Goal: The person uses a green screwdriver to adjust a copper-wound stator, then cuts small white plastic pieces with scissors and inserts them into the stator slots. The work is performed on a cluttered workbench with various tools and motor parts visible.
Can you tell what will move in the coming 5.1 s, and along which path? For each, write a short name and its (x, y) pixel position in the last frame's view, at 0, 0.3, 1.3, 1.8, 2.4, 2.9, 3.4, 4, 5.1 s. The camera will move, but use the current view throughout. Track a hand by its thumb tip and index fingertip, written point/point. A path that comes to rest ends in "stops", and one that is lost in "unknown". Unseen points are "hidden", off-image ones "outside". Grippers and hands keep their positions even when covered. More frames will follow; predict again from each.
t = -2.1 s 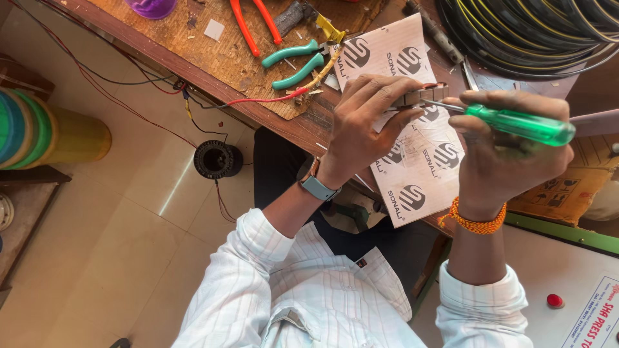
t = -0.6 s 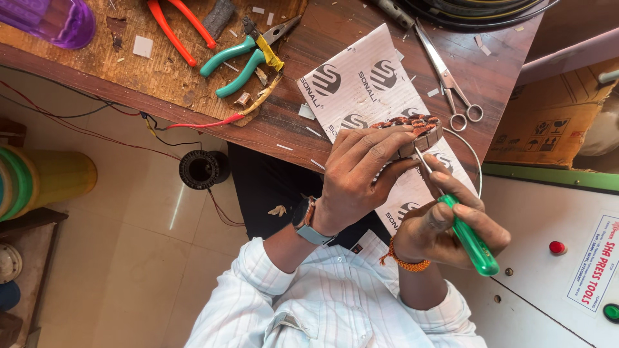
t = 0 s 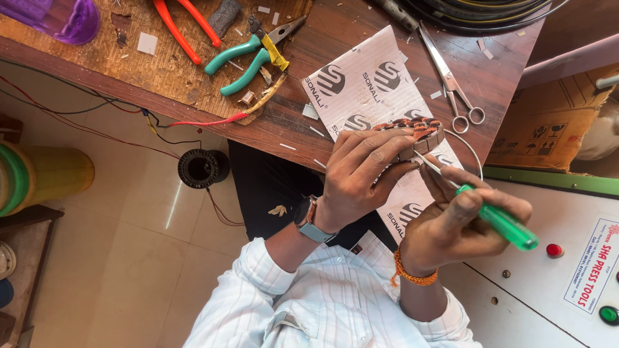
green-handled screwdriver: (484, 208) (483, 209) (501, 183) (494, 185) (494, 155) (565, 173) (432, 168) (435, 164) (487, 172)
copper-wound stator: (403, 138) (403, 143) (402, 152) (396, 152) (395, 136) (394, 135) (395, 132) (403, 135) (392, 141)
left hand: (416, 165)/(409, 138) (412, 166)/(404, 140) (394, 173)/(407, 146) (399, 168)/(403, 150) (389, 148)/(402, 120) (377, 146)/(392, 119) (378, 140)/(390, 113) (396, 156)/(410, 114) (398, 161)/(402, 125)
right hand: (474, 195)/(489, 193) (465, 196)/(482, 193) (458, 176)/(474, 166) (452, 172)/(471, 166) (485, 150)/(467, 128) (551, 169)/(530, 152) (419, 175)/(432, 171) (447, 158)/(459, 149) (465, 177)/(480, 150)

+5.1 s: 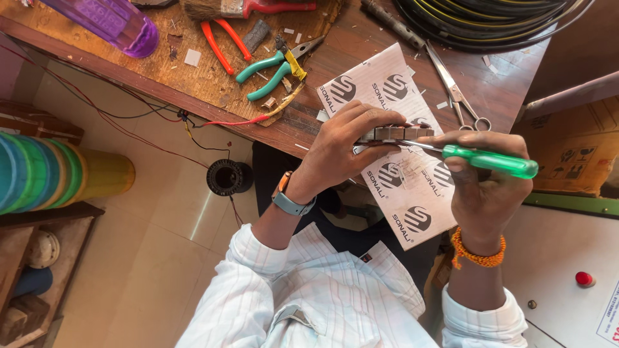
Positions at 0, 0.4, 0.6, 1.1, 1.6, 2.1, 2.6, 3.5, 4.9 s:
green-handled screwdriver: (474, 158) (462, 166) (475, 152) (488, 134) (457, 139) (470, 143) (497, 146) (474, 172) (487, 150)
copper-wound stator: (392, 134) (389, 131) (388, 133) (379, 124) (371, 128) (384, 131) (375, 142) (377, 154) (377, 143)
left hand: (398, 154)/(401, 119) (397, 145)/(402, 113) (397, 146)/(402, 114) (381, 139)/(382, 102) (377, 148)/(380, 103) (397, 143)/(406, 112) (383, 156)/(384, 126) (383, 182)/(391, 151) (371, 161)/(371, 128)
right hand: (452, 161)/(469, 139) (418, 164)/(435, 139) (429, 153)/(448, 125) (455, 142)/(471, 110) (417, 141)/(440, 110) (433, 146)/(448, 127) (482, 159)/(477, 132) (435, 180)/(449, 152) (467, 162)/(464, 136)

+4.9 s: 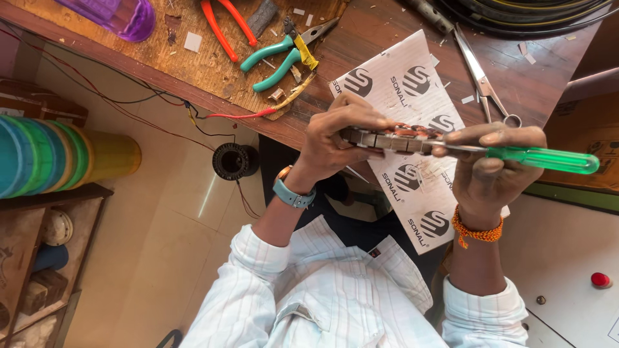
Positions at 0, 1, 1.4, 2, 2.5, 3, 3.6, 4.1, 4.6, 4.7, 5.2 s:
green-handled screwdriver: (517, 155) (509, 177) (497, 177) (487, 179) (515, 136) (500, 136) (496, 163) (479, 175) (470, 185) (464, 185) (468, 192)
copper-wound stator: (392, 140) (404, 141) (406, 139) (403, 132) (393, 144) (377, 139) (382, 149) (383, 144) (387, 137) stops
left hand: (385, 159)/(387, 124) (410, 165)/(415, 133) (413, 159)/(415, 125) (409, 153)/(409, 119) (391, 169)/(394, 134) (376, 165)/(375, 106) (392, 167)/(397, 131) (392, 159)/(396, 123) (394, 151)/(401, 117) (390, 149)/(398, 116) (390, 156)/(394, 120)
right hand: (494, 168)/(491, 136) (476, 190)/(472, 159) (452, 173)/(460, 154) (446, 173)/(451, 150) (526, 139)/(496, 129) (512, 138)/(484, 131) (485, 171)/(471, 148) (455, 186)/(454, 155) (432, 180)/(436, 155) (433, 182)/(436, 155) (436, 191)/(436, 164)

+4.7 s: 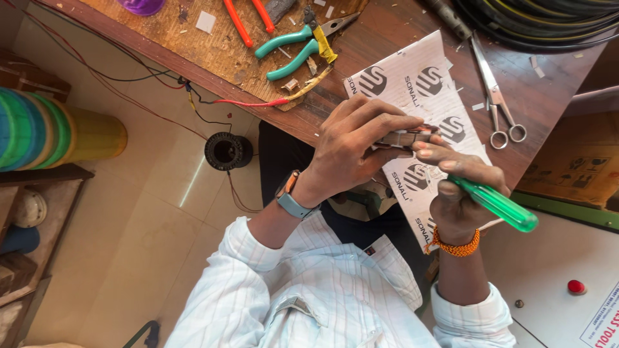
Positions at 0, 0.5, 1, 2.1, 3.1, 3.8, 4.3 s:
green-handled screwdriver: (479, 192) (481, 199) (502, 170) (465, 156) (520, 165) (538, 145) (535, 131)
copper-wound stator: (399, 138) (401, 139) (394, 134) (379, 124) (419, 112) (417, 115) (431, 108)
left hand: (405, 151)/(419, 118) (403, 157)/(414, 121) (395, 156)/(403, 121) (385, 139)/(392, 103) (415, 127)/(419, 91) (408, 132)/(409, 58) (438, 126)/(457, 82)
right hand: (449, 187)/(452, 160) (449, 196)/(450, 169) (477, 181)/(478, 149) (428, 158)/(436, 134) (491, 158)/(489, 137) (509, 151)/(500, 125) (497, 130)/(497, 113)

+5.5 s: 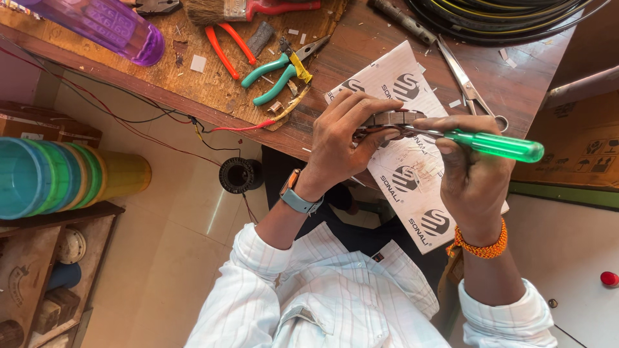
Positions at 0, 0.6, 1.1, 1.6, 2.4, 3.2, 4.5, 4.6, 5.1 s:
green-handled screwdriver: (479, 141) (480, 140) (484, 135) (449, 153) (444, 164) (434, 168) (517, 168) (511, 168) (540, 184)
copper-wound stator: (387, 122) (384, 123) (371, 128) (360, 128) (367, 136) (362, 132) (400, 135) (397, 137) (410, 153)
left hand: (394, 134)/(397, 103) (391, 138)/(391, 107) (374, 138)/(376, 106) (367, 141)/(369, 111) (373, 145)/(375, 118) (363, 143)/(365, 116) (396, 156)/(387, 125) (393, 157)/(386, 125) (409, 180)/(405, 151)
right hand: (439, 141)/(446, 130) (439, 143)/(446, 132) (469, 141)/(460, 117) (427, 159)/(423, 137) (412, 158)/(415, 146) (406, 164)/(408, 149) (494, 177)/(485, 145) (488, 178)/(479, 147) (539, 188)/(517, 175)

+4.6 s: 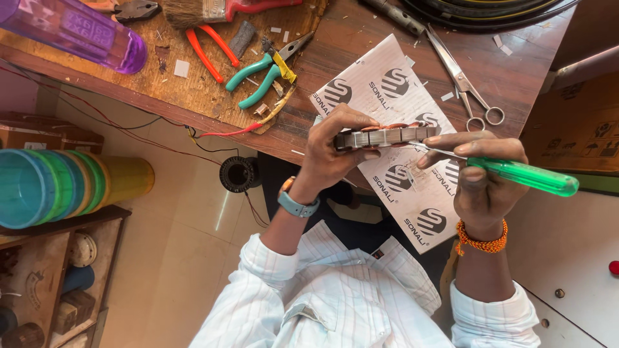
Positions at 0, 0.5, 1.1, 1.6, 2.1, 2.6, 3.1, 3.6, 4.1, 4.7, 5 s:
green-handled screwdriver: (500, 166) (535, 180) (522, 190) (498, 227) (493, 220) (493, 215) (507, 194) (541, 187) (526, 173) (514, 204) (498, 205)
copper-wound stator: (385, 136) (398, 153) (398, 161) (404, 163) (402, 164) (410, 150) (414, 151) (413, 165) (416, 172) stops
white SONALI-printed cardboard sheet: (399, 141) (399, 141) (399, 141) (399, 141) (399, 141) (399, 141) (399, 141) (412, 147) (428, 150) (419, 142) (419, 142)
left hand: (383, 156)/(373, 124) (399, 180)/(392, 151) (404, 197)/(393, 175) (424, 204)/(422, 160) (428, 201)/(426, 162) (435, 190)/(436, 162) (442, 185)/(437, 154) (425, 182)/(419, 147) (418, 197)/(432, 144) (421, 201)/(429, 167) (420, 207)/(428, 173)
right hand: (476, 178)/(468, 145) (534, 184)/(511, 170) (514, 194)/(501, 183) (463, 223)/(473, 201) (453, 212)/(465, 195) (454, 189)/(468, 187) (454, 169)/(469, 168) (483, 173)/(502, 163) (491, 174)/(498, 161) (464, 191)/(476, 181) (450, 186)/(464, 175)

